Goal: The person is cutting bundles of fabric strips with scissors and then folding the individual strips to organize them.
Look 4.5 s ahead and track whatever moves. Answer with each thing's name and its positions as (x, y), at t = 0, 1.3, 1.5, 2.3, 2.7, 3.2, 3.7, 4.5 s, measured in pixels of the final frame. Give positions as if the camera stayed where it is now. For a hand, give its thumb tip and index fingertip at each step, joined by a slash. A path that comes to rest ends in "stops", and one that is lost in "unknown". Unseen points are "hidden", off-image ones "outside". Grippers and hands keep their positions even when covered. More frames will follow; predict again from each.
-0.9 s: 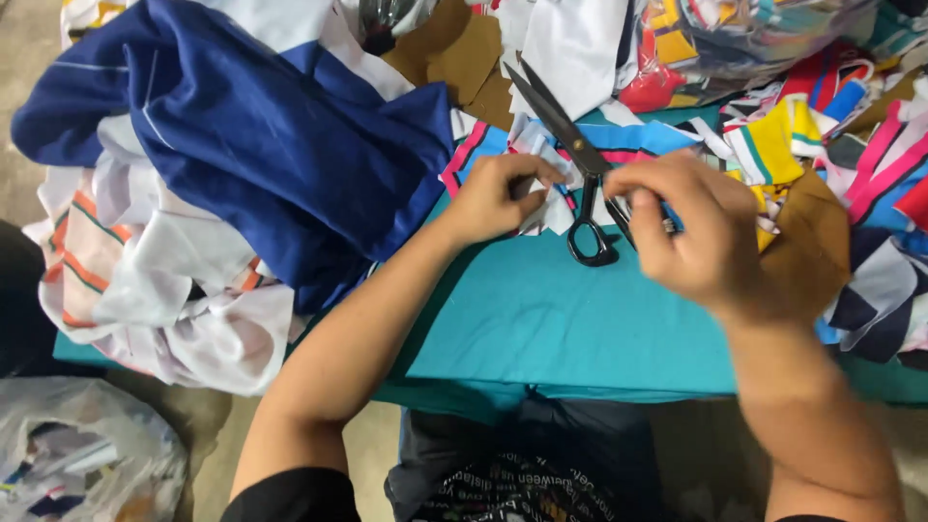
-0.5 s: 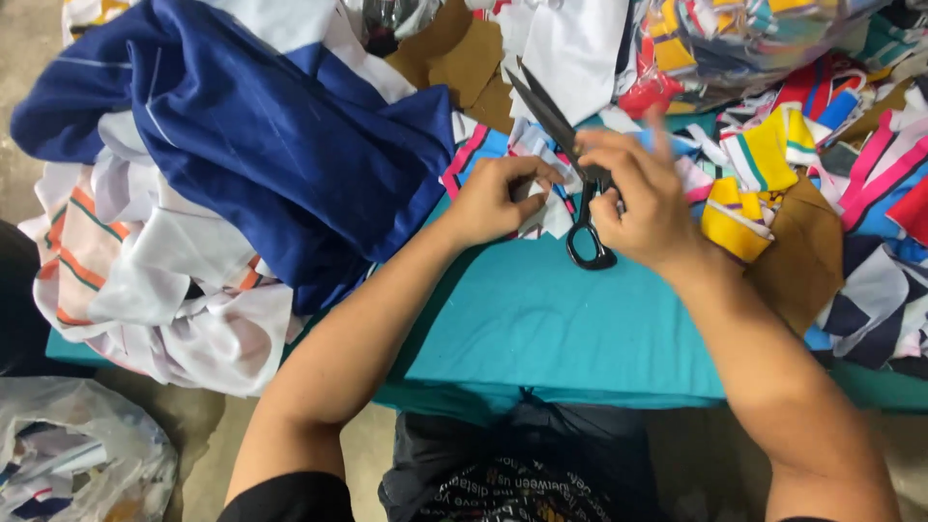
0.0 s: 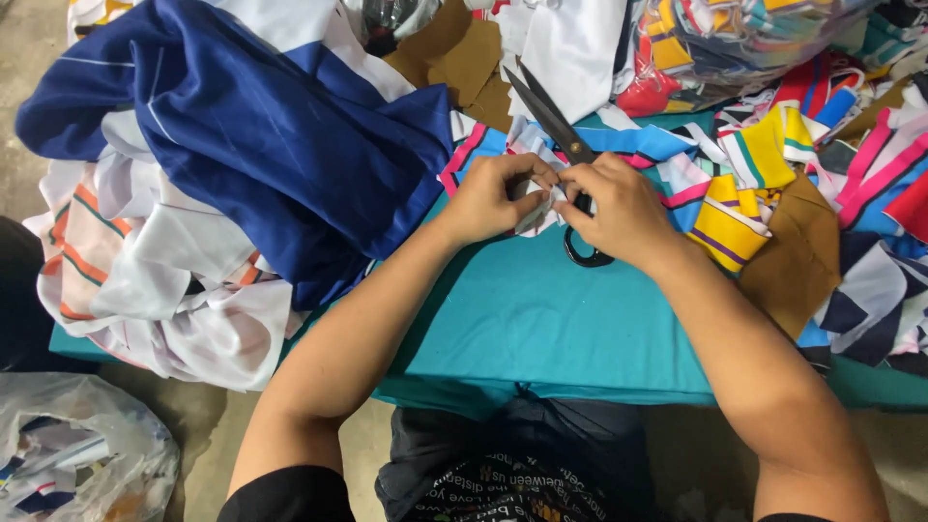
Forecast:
blue, pink and white fabric strip: (536, 196) (550, 204) (550, 204) (557, 211) (557, 205) (557, 210) (556, 207) (571, 208)
left hand: (542, 196)/(556, 182) (555, 194)/(562, 182) (552, 188)/(559, 178) (549, 203)/(563, 199) (565, 191)/(571, 170) (566, 191)/(565, 145) (562, 193)/(559, 190) (580, 208)/(585, 205)
right hand: (563, 204)/(559, 185) (585, 174)/(578, 168) (587, 175)/(571, 174) (588, 180)/(571, 173) (583, 184)/(581, 177) (557, 210)/(553, 193) (565, 198)/(568, 192) (600, 182)/(598, 165)

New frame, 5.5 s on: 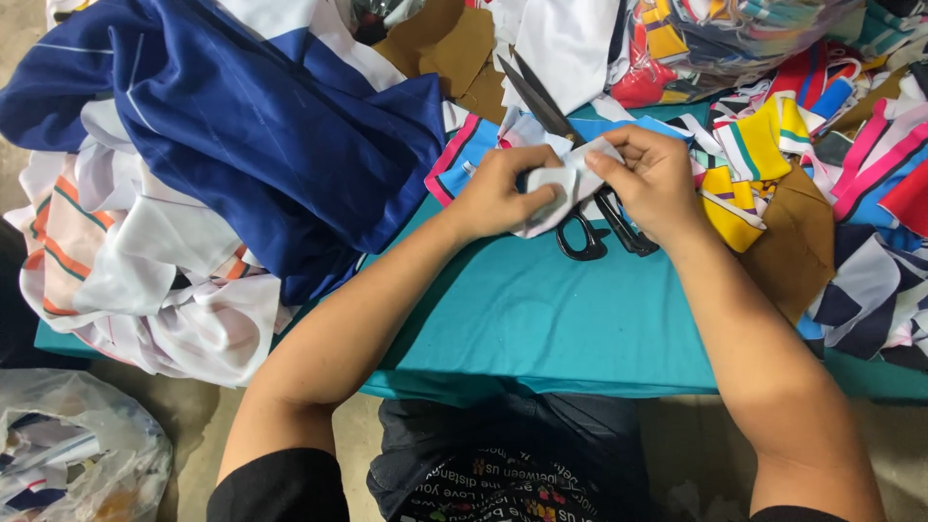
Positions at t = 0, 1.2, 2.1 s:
blue, pink and white fabric strip: (560, 186) (548, 178) (600, 123)
left hand: (555, 188)/(560, 184) (571, 175)/(555, 156) (476, 154)/(476, 151)
right hand: (588, 152)/(592, 147) (569, 157)/(563, 167) (740, 78)/(721, 89)

